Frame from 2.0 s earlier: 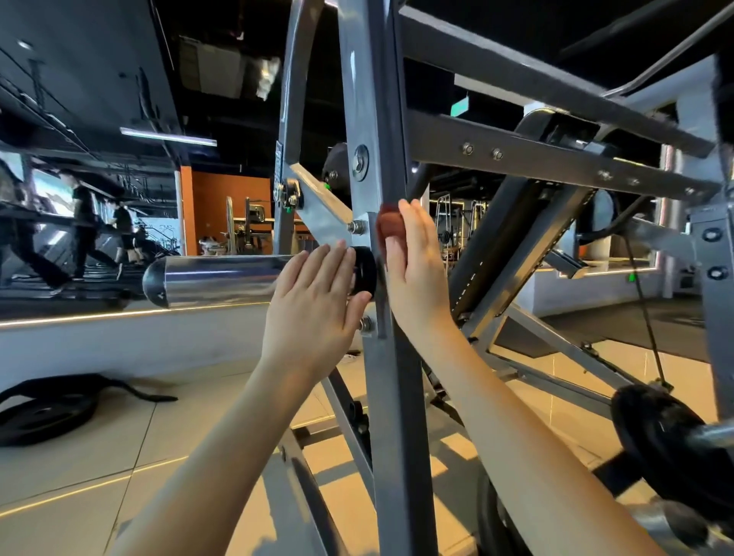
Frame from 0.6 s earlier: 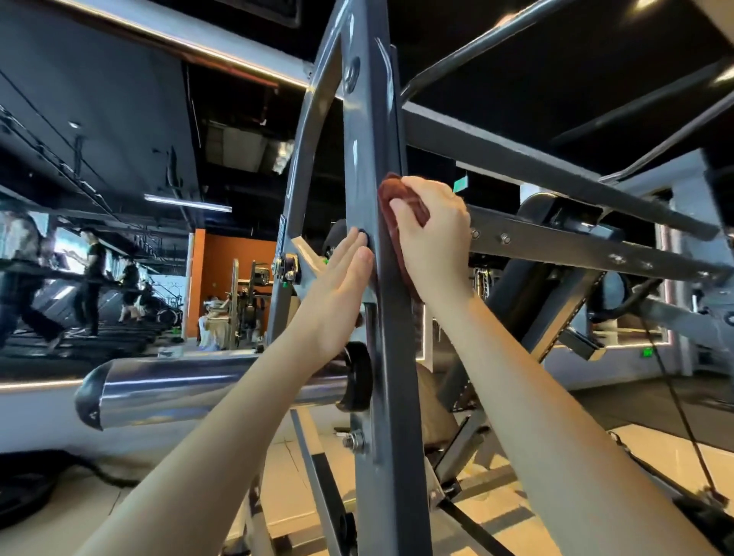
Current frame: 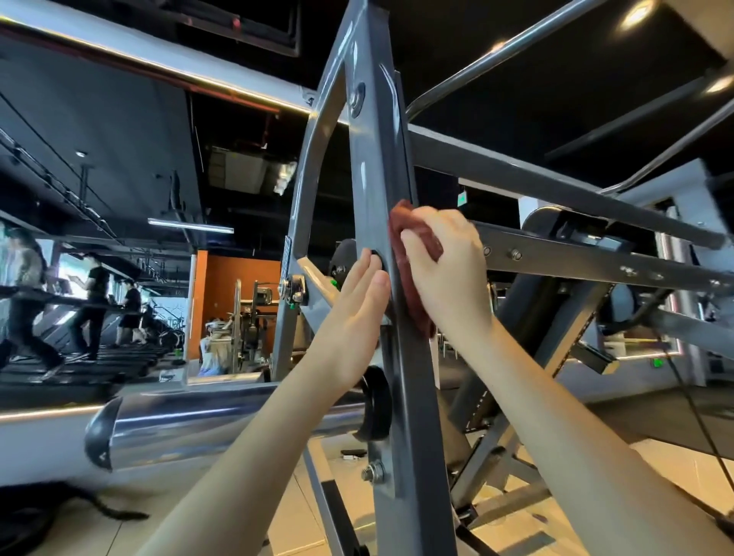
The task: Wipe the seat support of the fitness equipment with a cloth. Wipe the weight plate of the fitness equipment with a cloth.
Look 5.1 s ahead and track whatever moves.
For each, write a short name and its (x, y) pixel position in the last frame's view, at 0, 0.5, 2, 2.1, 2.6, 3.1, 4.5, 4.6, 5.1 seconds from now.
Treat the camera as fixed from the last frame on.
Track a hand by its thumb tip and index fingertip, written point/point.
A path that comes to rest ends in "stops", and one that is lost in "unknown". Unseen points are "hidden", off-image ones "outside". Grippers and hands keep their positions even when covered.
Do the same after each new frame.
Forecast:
reddish-brown cloth: (411, 254) (422, 301) (444, 457) (448, 504) outside outside outside outside outside
left hand: (384, 269)/(377, 244) (389, 277)/(377, 250) (437, 490)/(420, 401) (442, 501)/(422, 409) (453, 535)/(419, 448) outside outside outside outside
right hand: (412, 228)/(411, 213) (420, 280)/(423, 259) (435, 432)/(435, 391) (437, 492)/(437, 444) outside/(451, 545) outside outside outside outside

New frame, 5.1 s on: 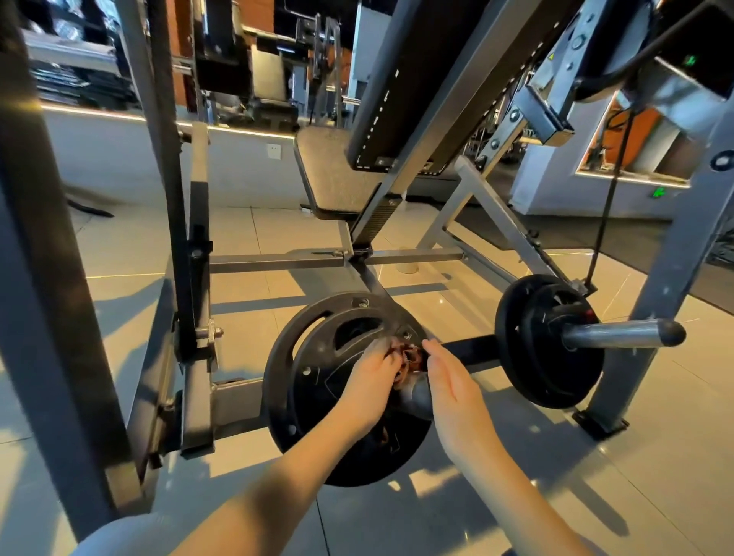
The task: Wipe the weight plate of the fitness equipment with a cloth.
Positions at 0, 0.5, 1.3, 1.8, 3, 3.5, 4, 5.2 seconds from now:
reddish-brown cloth: (405, 367) (380, 383) (376, 369) (385, 372) (423, 374) (410, 367) (423, 381) (402, 383)
left hand: (396, 352)/(414, 343) (381, 347)/(392, 336) (378, 365)/(375, 339) (377, 351)/(388, 334) (434, 329)/(460, 353) (420, 323)/(439, 327) (419, 360)/(419, 361) (415, 379)/(392, 350)
right hand: (434, 354)/(423, 334) (432, 353)/(418, 331) (433, 354)/(420, 326) (431, 351)/(420, 323) (437, 330)/(432, 338) (417, 349)/(420, 353) (401, 351)/(390, 354) (393, 357)/(380, 362)

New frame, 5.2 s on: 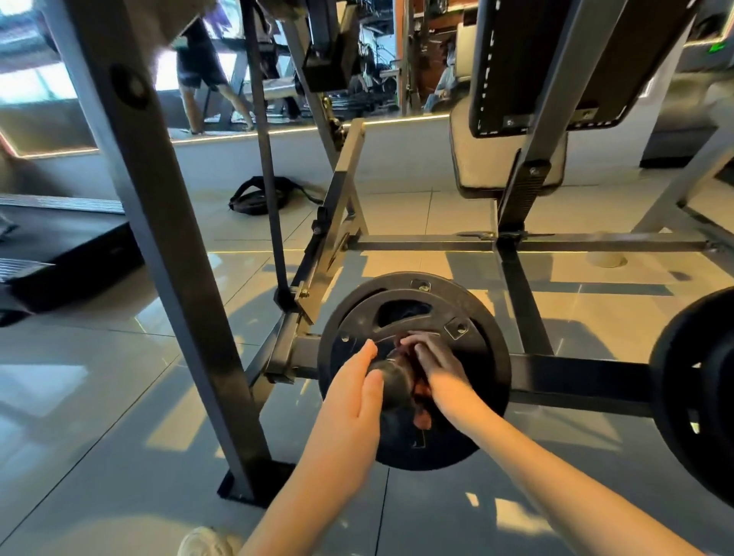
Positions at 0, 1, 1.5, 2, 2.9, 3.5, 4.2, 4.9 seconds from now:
reddish-brown cloth: (417, 376) (418, 391) (423, 380) (416, 375) (413, 396) (478, 428) outside outside
left hand: (374, 365)/(374, 331) (392, 370)/(377, 323) (393, 371)/(376, 325) (389, 371)/(376, 328) (386, 368)/(377, 326) (418, 392)/(407, 347) outside outside
right hand: (414, 345)/(396, 346) (411, 357)/(398, 344) (414, 353)/(414, 341) (409, 342)/(397, 336) (414, 365)/(400, 346) (490, 394)/(479, 368) outside outside

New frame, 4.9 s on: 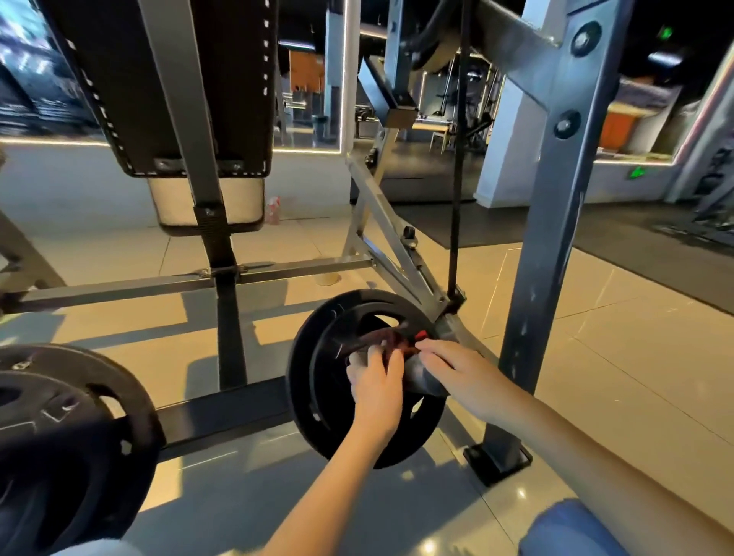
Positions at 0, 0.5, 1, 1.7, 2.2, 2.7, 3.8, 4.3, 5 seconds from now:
reddish-brown cloth: (388, 353) (394, 359) (388, 369) (407, 376) (394, 375) (400, 373) (410, 370) (433, 364) (450, 373)
left hand: (393, 351)/(389, 344) (390, 357)/(381, 338) (385, 341)/(386, 331) (395, 344)/(411, 334) (386, 345)/(397, 334) (393, 348)/(402, 332) (406, 345)/(419, 331) (426, 341)/(450, 339) (445, 330)/(455, 310)
right hand: (421, 349)/(409, 340) (427, 339)/(409, 326) (432, 336)/(418, 323) (434, 334)/(419, 322) (439, 339)/(424, 319) (437, 338)/(429, 317) (441, 357)/(438, 321) (439, 360)/(444, 325) (441, 343)/(443, 328)

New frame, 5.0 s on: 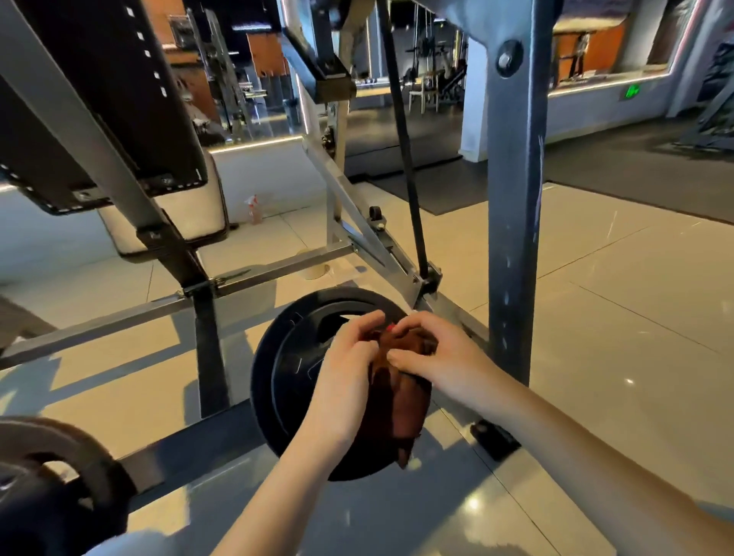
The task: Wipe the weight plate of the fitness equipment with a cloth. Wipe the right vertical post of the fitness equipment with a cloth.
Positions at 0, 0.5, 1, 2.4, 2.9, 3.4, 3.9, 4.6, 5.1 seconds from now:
reddish-brown cloth: (399, 384) (401, 364) (404, 370) (390, 370) (385, 376) (382, 379) (400, 377) (412, 386) (517, 274)
left hand: (380, 340)/(394, 312) (391, 387)/(378, 347) (392, 381)/(369, 343) (419, 380)/(373, 342) (412, 379)/(365, 348) (411, 383)/(365, 349) (410, 380)/(367, 348) (397, 370)/(365, 338) (472, 287)/(446, 258)
right hand: (385, 351)/(386, 332) (365, 334)/(354, 346) (373, 348)/(354, 351) (375, 353)/(347, 348) (376, 356)/(355, 347) (374, 358)/(351, 350) (370, 349)/(348, 350) (394, 356)/(377, 349) (520, 248)/(508, 232)

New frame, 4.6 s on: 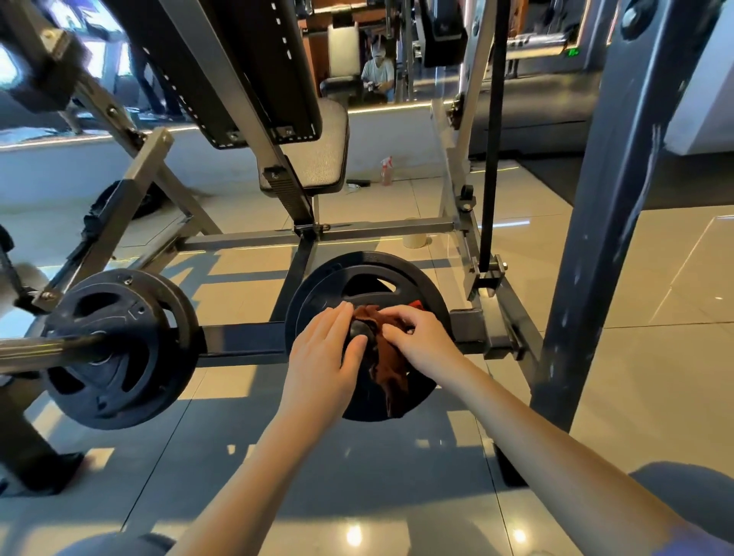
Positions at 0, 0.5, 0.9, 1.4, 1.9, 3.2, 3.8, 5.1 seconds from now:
reddish-brown cloth: (389, 355) (533, 285) (654, 160) (655, 85) (674, 29) (668, 25) outside outside
left hand: (361, 330)/(350, 295) (446, 277)/(441, 242) (576, 182)/(570, 161) (613, 77)/(620, 72) (618, 83)/(623, 77) (609, 94)/(629, 73) (621, 11)/outside outside
right hand: (381, 323)/(370, 312) (542, 255)/(542, 235) (673, 142)/(718, 96) (681, 68)/(707, 28) outside (684, 4)/outside outside outside

